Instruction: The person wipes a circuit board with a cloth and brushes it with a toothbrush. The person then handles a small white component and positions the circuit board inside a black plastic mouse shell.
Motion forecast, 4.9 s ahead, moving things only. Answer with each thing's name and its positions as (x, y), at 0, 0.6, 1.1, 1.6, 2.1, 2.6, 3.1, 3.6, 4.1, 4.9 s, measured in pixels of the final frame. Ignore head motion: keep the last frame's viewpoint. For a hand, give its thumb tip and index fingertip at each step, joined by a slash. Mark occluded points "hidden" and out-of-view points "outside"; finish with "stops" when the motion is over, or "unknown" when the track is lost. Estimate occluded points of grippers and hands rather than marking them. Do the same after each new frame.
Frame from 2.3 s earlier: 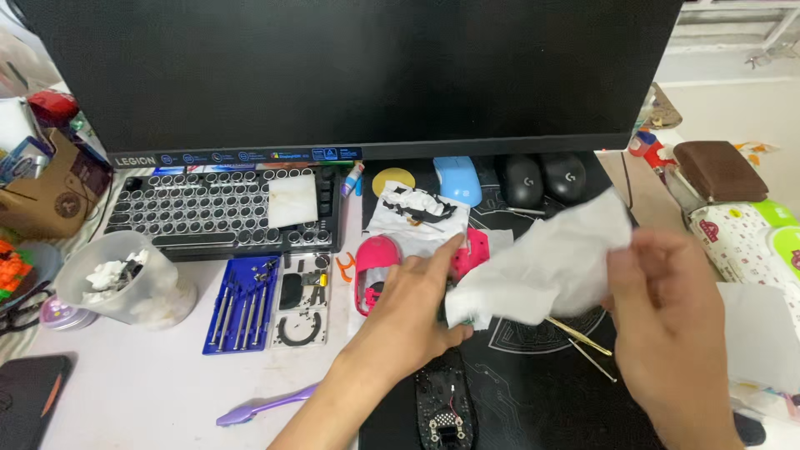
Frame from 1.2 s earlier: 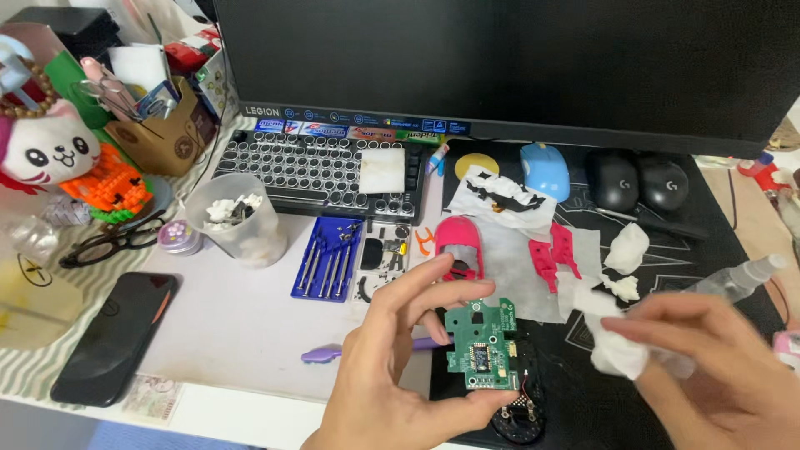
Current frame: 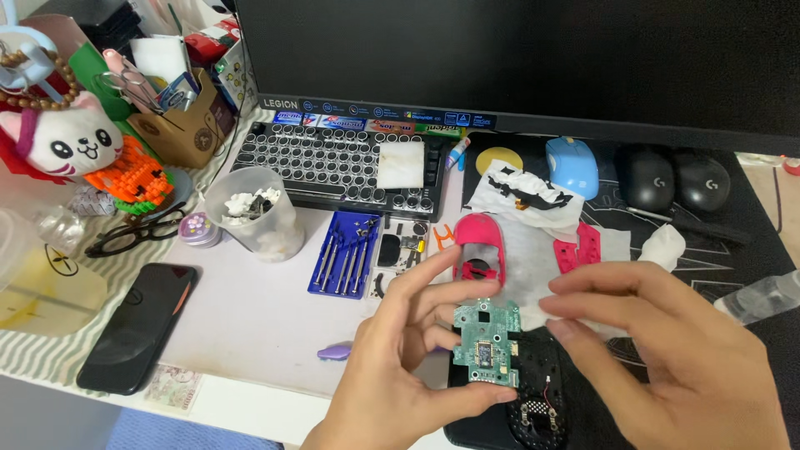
green circuit board: (486, 342) (467, 326) (465, 331) (462, 326) (461, 328) (466, 333) (487, 342) (490, 344) (487, 334) (484, 333)
white cleaning wipe: (550, 312) (504, 327) (479, 323) (536, 318) (594, 312) (584, 344) (548, 381) (564, 389) (562, 375) (600, 372)
left hand: (508, 393)/(457, 250) (488, 376)/(444, 241) (480, 380)/(450, 246) (482, 374)/(453, 249) (481, 381)/(434, 244) (485, 389)/(439, 253) (507, 391)/(472, 296) (516, 412)/(453, 282) (504, 390)/(446, 266) (498, 396)/(430, 265)
right hand: (554, 319)/(544, 305) (507, 359)/(486, 326) (495, 373)/(499, 371) (497, 360)/(476, 340) (569, 312)/(566, 283) (551, 346)/(560, 317) (507, 382)/(523, 372) (524, 379)/(522, 359) (525, 368)/(527, 333) (547, 356)/(546, 340)

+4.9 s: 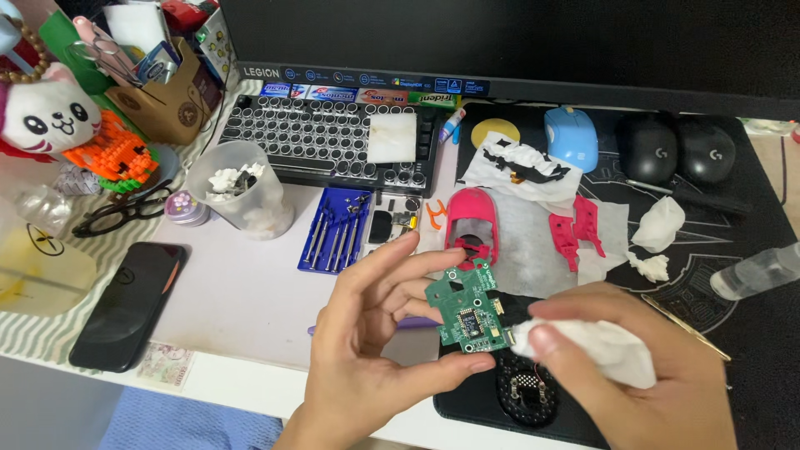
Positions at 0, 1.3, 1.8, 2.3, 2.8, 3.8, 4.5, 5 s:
green circuit board: (469, 310) (476, 337) (474, 335) (473, 332) (484, 344) (482, 358) (488, 341) (472, 331)
white cleaning wipe: (590, 349) (618, 321) (608, 312) (546, 356) (519, 372) (489, 373) (494, 350) (558, 328)
left hand: (483, 374)/(413, 240) (464, 408)/(463, 273) (462, 406)/(458, 272) (462, 404)/(458, 273) (471, 415)/(470, 291) (490, 422)/(492, 298) (491, 395)/(503, 295) (469, 396)/(456, 245)
right hand: (537, 333)/(536, 317) (629, 314)/(674, 289) (622, 330)/(632, 308) (547, 378)/(550, 349) (525, 358)/(523, 348) (516, 397)/(475, 368) (537, 437)/(495, 374) (580, 318)/(578, 320)

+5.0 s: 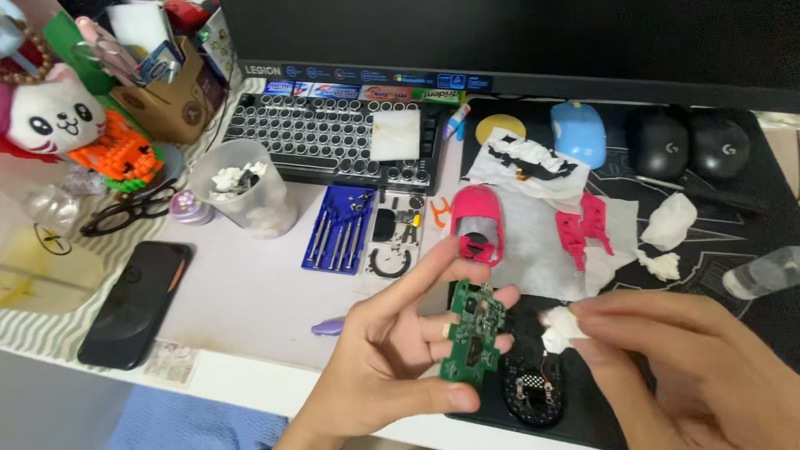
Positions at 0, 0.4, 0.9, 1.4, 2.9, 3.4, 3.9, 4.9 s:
green circuit board: (472, 333) (463, 353) (480, 346) (459, 337) (257, 307) (251, 330) (234, 328) (222, 335)
white cleaning wipe: (562, 329) (562, 375) (468, 400) (494, 326) (402, 299) stops
purple toothbrush: (331, 326) (331, 326) (331, 326) (331, 326) (331, 326) (341, 346) (264, 334) (166, 387)
left hand: (468, 400)/(457, 244) (428, 417)/(458, 278) (468, 418)/(476, 287) (447, 391)/(449, 269) (278, 344)/(245, 281) (269, 377)/(242, 296) (200, 375)/(266, 282) (187, 393)/(251, 288)
right hand: (584, 320)/(582, 321) outside/(561, 382) outside/(465, 396) (536, 370)/(514, 347) (529, 345)/(517, 322) (375, 343)/(385, 330) (344, 332)/(332, 317) (310, 355)/(297, 366)

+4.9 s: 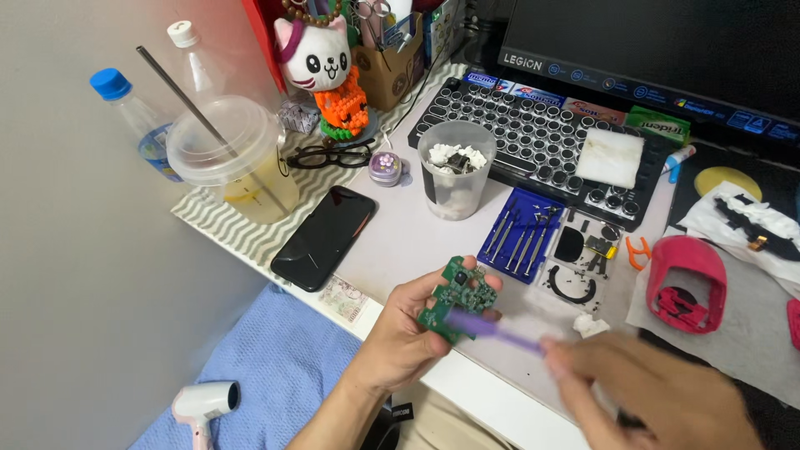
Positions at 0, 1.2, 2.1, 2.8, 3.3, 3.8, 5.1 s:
green circuit board: (459, 300) (449, 287) (459, 321) (465, 331) (485, 344) stops
purple toothbrush: (531, 344) (512, 340) (565, 346) (629, 334) (582, 352) (554, 343) (517, 324)
left hand: (439, 343)/(478, 265) (426, 328)/(467, 252) (425, 363)/(485, 281) (414, 366)/(499, 296) (434, 382)/(523, 311) (439, 392)/(515, 318) (434, 384)/(519, 322)
right hand: (560, 355)/(545, 361) (546, 357)/(528, 340) (605, 376)/(592, 353) (693, 352)/(673, 321) (645, 343)/(610, 329) (603, 339)/(581, 323) (564, 321)/(540, 314)

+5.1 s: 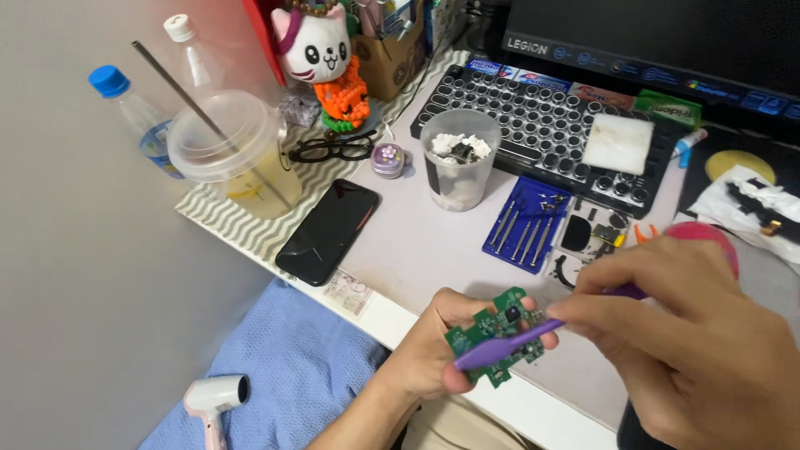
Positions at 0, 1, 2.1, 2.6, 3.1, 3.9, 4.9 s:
green circuit board: (498, 337) (486, 327) (491, 340) (490, 343) (472, 335) (497, 322) (481, 304)
white cleaning wipe: (597, 323) (597, 323) (597, 323) (597, 323) (597, 323) (540, 334) (576, 362)
purple toothbrush: (550, 325) (557, 311) (644, 364) (716, 309) (783, 258) (605, 324) (618, 340)
left hand: (452, 380)/(536, 315) (438, 371)/(514, 305) (436, 401)/(515, 300) (434, 399)/(517, 308) (423, 385)/(501, 284) (507, 386)/(497, 276) (604, 410)/(615, 320)
right hand: (583, 314)/(558, 307) (576, 298)/(560, 291) (670, 359)/(672, 332) unknown

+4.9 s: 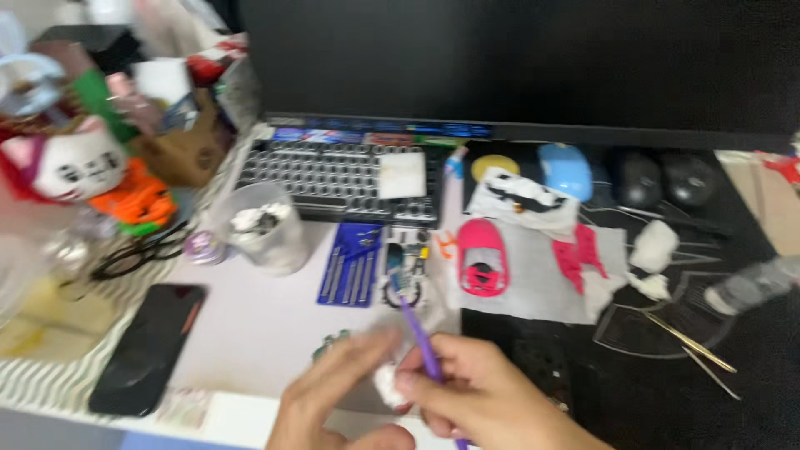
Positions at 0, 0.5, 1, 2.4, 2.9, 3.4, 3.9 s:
white cleaning wipe: (390, 385) hidden hidden hidden (435, 332) (375, 366) (351, 371)
purple toothbrush: (425, 347) (634, 344) (578, 337) (649, 350) (500, 376) (467, 396) (453, 400)
left hand: (413, 420)/(397, 339) (529, 306)/(534, 290) (498, 293)/(532, 290) (507, 284)/(544, 258) (435, 332)/(422, 265) (373, 369)/(327, 293) (333, 377)/(319, 290)
right hand: (402, 385)/(398, 375) (633, 369)/(622, 328) (613, 376)/(577, 335) (688, 382)/(657, 351) (520, 394)/(504, 379) (497, 429)/(480, 396) (494, 426)/(472, 401)

